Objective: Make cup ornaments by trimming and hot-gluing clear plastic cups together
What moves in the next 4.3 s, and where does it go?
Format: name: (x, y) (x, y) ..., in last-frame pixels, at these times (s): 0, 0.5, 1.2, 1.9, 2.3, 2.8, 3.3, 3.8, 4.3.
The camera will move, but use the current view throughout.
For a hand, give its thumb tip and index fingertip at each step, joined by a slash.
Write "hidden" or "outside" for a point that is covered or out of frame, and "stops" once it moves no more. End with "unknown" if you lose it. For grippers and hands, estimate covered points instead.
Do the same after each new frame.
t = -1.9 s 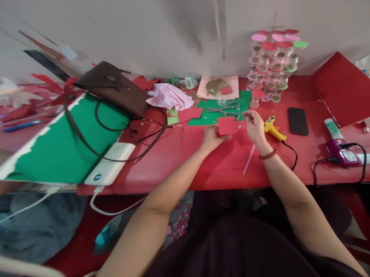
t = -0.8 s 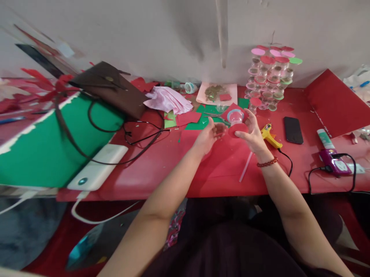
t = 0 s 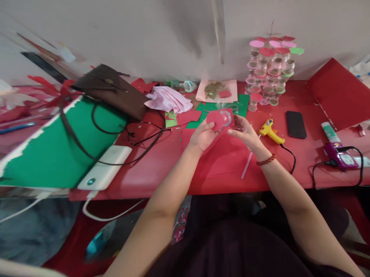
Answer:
joined clear plastic cups with red disc: (221, 120) (226, 124) (227, 137) (229, 135) (227, 133) (230, 136) (226, 130) (230, 134) (228, 134)
small red paper square: (228, 119) (232, 122) (227, 127) (229, 125) (228, 122) (228, 127) (233, 119) (230, 122) (230, 123)
left hand: (215, 122)/(216, 116) (223, 128)/(222, 113) (224, 129)/(225, 128) (223, 126)/(222, 127) (223, 128)/(225, 124) (228, 133)/(227, 132) (227, 129)/(225, 127) (229, 132)/(227, 128) (227, 129)/(227, 128)
right hand: (227, 130)/(229, 115) (235, 126)/(235, 126) (232, 131)/(233, 132) (234, 128)/(235, 131) (234, 129)/(234, 131) (235, 128)/(235, 130) (235, 127)/(238, 131) (237, 127)/(239, 130) (234, 127)/(241, 133)

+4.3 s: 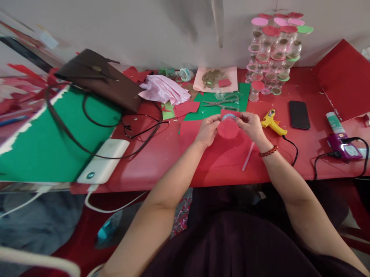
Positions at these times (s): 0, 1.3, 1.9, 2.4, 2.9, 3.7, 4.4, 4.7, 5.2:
joined clear plastic cups with red disc: (228, 126) (225, 125) (217, 119) (212, 113) (216, 114) (213, 112) (210, 111) stops
small red paper square: (230, 114) (228, 112) (227, 114) (225, 121) (226, 120) (232, 121) (226, 120) (223, 120) (221, 120)
left hand: (228, 121)/(227, 120) (222, 113)/(219, 113) (215, 112)/(212, 114) (218, 119)/(222, 111) (216, 113)/(213, 110) unknown
right hand: (235, 118)/(242, 125) (232, 121)/(233, 125) (232, 118)/(232, 122) (230, 118)/(231, 124) (231, 118)/(231, 122) (232, 119)/(235, 123) (228, 117)/(231, 125) (227, 119)/(230, 126) (225, 124)/(228, 131)

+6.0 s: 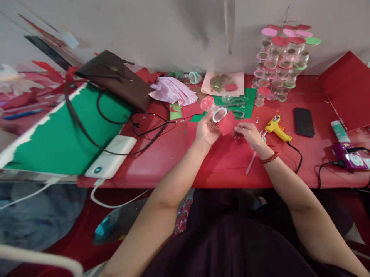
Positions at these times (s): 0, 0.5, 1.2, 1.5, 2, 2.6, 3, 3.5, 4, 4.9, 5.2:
joined clear plastic cups with red disc: (213, 110) (198, 105) (223, 113) (230, 118) (235, 117) (231, 117) (231, 118) (232, 118) (231, 118) (230, 115) (235, 116)
small red paper square: (227, 124) (229, 125) (235, 130) hidden hidden hidden hidden hidden hidden hidden hidden
left hand: (212, 109)/(218, 107) (198, 105)/(202, 104) (221, 112)/(226, 111) (231, 115)/(233, 114) (238, 115)/(239, 114) (233, 115)/(235, 114) (237, 116)/(236, 115) (239, 119)/(236, 118) (237, 116)/(236, 118) (228, 114)/(233, 112) (230, 115)/(235, 117)
right hand: (233, 129)/(235, 134) (236, 130)/(237, 135) (241, 119)/(241, 122) (239, 122)/(240, 124) (246, 121)/(243, 125) (244, 121)/(241, 121) (243, 122)/(240, 117) (243, 122)/(238, 123) (243, 122)/(240, 124) (244, 117)/(242, 117) (247, 117)/(244, 118)

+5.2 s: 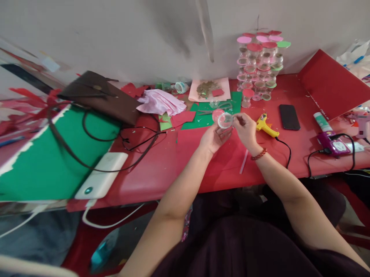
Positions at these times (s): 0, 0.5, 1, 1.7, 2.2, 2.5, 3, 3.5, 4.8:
joined clear plastic cups with red disc: (223, 119) (221, 121) (217, 119) (219, 123) (216, 120) (218, 116) (214, 121) (215, 121) (222, 125)
left hand: (218, 119)/(223, 120) (221, 114)/(222, 116) (225, 118)/(221, 118) (220, 115)/(217, 113) (224, 119)/(221, 116) (226, 125)/(220, 126) (222, 119)/(221, 117) (222, 120)/(220, 118) (221, 117)/(225, 120)

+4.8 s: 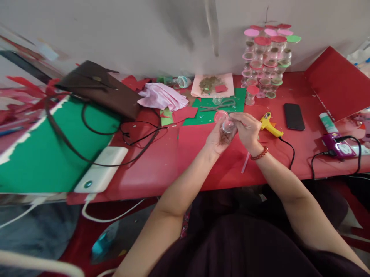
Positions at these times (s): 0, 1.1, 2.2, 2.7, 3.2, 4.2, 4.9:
joined clear plastic cups with red disc: (225, 122) (224, 121) (214, 115) (215, 118) (221, 121) (214, 116) (215, 117)
left hand: (224, 114)/(229, 118) (224, 117)/(227, 117) (224, 111)/(225, 121) (213, 110)/(223, 121) (223, 110)/(226, 126) (222, 110)/(224, 122) (221, 111)/(225, 123)
right hand: (233, 117)/(228, 119) (238, 111)/(239, 119) (230, 121)/(221, 120) (237, 112)/(233, 108) (229, 119)/(223, 122) (228, 123)/(221, 120) (229, 121)/(224, 122)

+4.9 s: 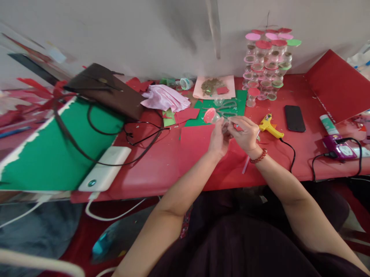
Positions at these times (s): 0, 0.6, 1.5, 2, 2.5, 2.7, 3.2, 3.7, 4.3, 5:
joined clear plastic cups with red disc: (216, 119) (213, 118) (219, 120) (217, 119) (217, 121) (219, 121) (217, 119) (219, 121) (226, 119) (221, 120)
left hand: (223, 113)/(227, 124) (220, 114)/(225, 123) (220, 116)/(226, 125) (214, 113)/(224, 122) (218, 111)/(224, 126) (220, 112)/(226, 127) (222, 113)/(227, 126) (219, 112)/(229, 126) (226, 112)/(230, 120) (223, 113)/(226, 121)
right hand: (230, 122)/(225, 123) (229, 121)/(228, 123) (232, 119)/(233, 127) (240, 112)/(240, 123) (226, 122)/(226, 120) (230, 121)/(225, 122) (231, 119)/(230, 120) (232, 115)/(234, 120) (235, 116)/(235, 117) (237, 114)/(239, 117)

